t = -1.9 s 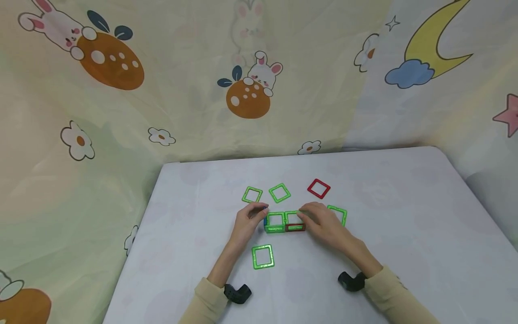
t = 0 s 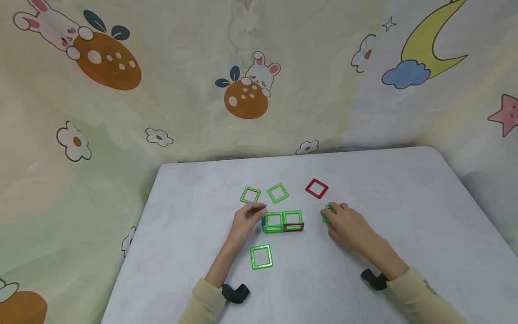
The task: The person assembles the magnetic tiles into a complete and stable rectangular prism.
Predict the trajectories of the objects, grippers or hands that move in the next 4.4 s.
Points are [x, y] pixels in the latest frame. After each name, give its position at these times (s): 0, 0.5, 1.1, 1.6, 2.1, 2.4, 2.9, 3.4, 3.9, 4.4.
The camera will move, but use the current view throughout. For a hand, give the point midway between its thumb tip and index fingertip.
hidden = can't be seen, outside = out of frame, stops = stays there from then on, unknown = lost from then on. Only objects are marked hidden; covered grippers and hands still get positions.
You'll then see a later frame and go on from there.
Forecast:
green square magnetic tile: [328, 214] [329, 214] [330, 216] [327, 217] [320, 219] [316, 220] [311, 220] [307, 221] stops
right hand: [329, 221] [331, 220] [329, 220] [325, 221] [321, 222] [317, 222] [313, 222] [308, 223] stops

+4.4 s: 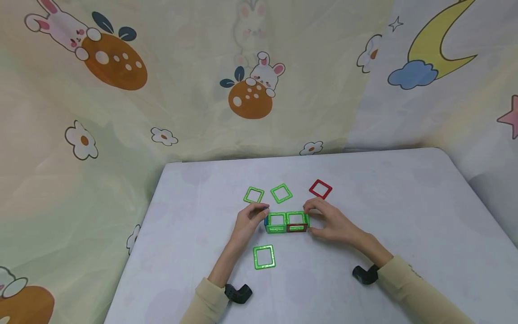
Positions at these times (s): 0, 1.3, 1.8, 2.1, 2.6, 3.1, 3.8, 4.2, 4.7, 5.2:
green square magnetic tile: [308, 221] [308, 224] [308, 230] [308, 233] [306, 236] [303, 241] [296, 246] [290, 249] [283, 251] [283, 251]
right hand: [309, 223] [309, 226] [309, 232] [308, 236] [308, 239] [308, 244] [304, 251] [298, 255] [292, 258] [298, 242]

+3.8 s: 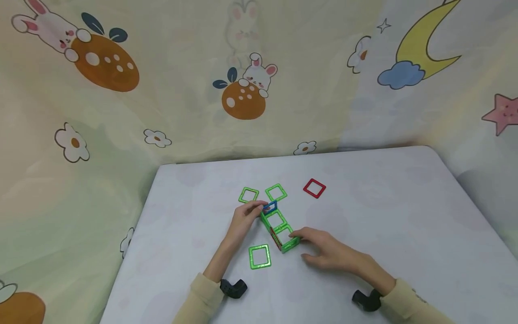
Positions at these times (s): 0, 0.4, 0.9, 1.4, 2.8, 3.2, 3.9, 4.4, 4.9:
green square magnetic tile: [291, 245] [284, 248] [278, 249] stops
right hand: [298, 249] [293, 254] [286, 257] [293, 241] [306, 205] [310, 198] [310, 190] stops

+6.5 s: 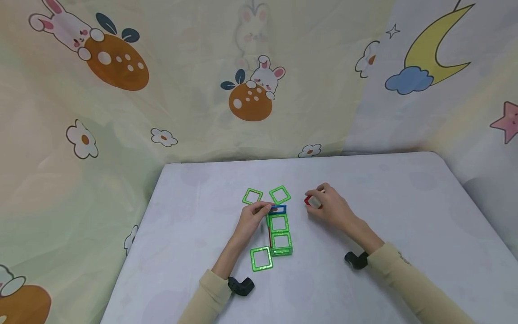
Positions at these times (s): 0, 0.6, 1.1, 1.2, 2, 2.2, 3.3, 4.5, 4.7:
red square magnetic tile: [311, 201] [307, 208] [303, 210] [302, 211] [293, 218] [292, 219] stops
right hand: [309, 203] [305, 211] [302, 214] [301, 215] [293, 221] [292, 222] [289, 222] [284, 195] [281, 194]

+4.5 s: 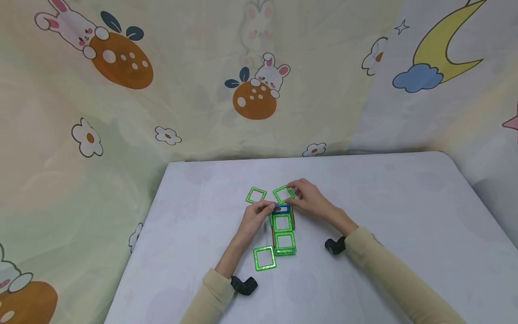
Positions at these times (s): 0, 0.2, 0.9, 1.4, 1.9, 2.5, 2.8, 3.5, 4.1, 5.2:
green square magnetic tile: [283, 194] [283, 194] [282, 194] [282, 194] [289, 195] [295, 196] [299, 199] [304, 212] [302, 225] [297, 239]
right hand: [288, 195] [285, 194] [280, 195] [283, 194] [289, 196] [296, 198] [300, 201] [302, 212] [303, 226] [298, 240]

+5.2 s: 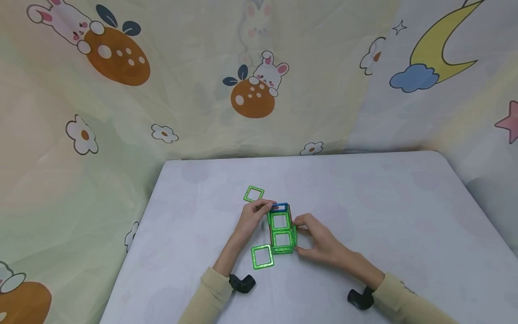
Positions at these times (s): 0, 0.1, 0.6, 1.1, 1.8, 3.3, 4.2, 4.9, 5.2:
magnetic tile box assembly: [282, 229] [282, 229] [282, 229] [282, 229] [282, 229] [281, 228] [289, 221] stops
green square magnetic tile: [283, 249] [283, 249] [283, 249] [283, 249] [285, 250] [284, 250] [282, 240] [276, 234] [274, 231]
red square magnetic tile: [291, 215] [291, 215] [291, 215] [291, 215] [290, 216] [290, 215] [300, 213] [304, 218] [304, 220]
left hand: [276, 204] [276, 205] [276, 205] [276, 204] [275, 203] [273, 226] [280, 217] [281, 210] [282, 209]
right hand: [296, 239] [296, 239] [297, 236] [295, 213] [287, 207] [288, 208] [302, 205] [310, 211] [312, 214]

